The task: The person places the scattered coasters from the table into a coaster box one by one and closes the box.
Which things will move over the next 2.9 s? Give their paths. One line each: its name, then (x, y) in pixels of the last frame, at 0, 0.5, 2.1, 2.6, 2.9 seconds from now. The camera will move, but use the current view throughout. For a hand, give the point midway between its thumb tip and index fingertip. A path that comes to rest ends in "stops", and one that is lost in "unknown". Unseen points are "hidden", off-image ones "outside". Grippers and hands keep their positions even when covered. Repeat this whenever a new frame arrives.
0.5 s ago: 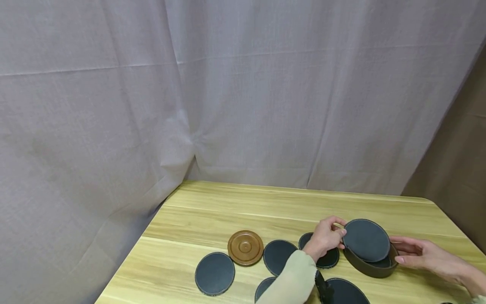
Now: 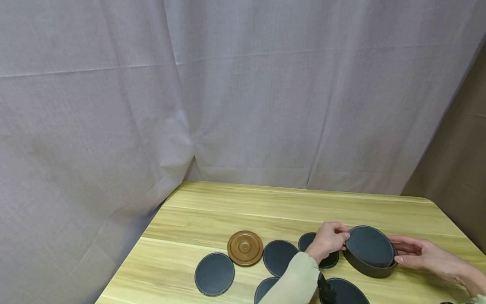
left hand: (358, 234) (355, 233) (316, 221) (318, 234) unknown

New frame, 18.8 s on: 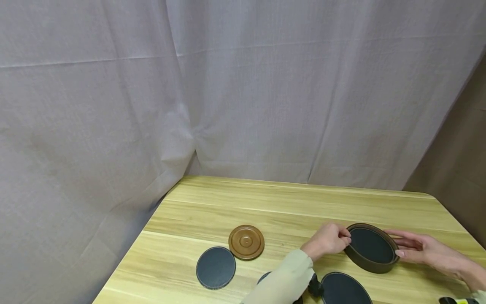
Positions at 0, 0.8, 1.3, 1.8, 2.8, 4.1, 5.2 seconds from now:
black round coaster: (346, 291) (346, 291) (346, 291) (346, 291) (347, 291) (354, 277) (352, 239)
left hand: (358, 238) (347, 249) (338, 258) (343, 269) (347, 283) (351, 253) (340, 227)

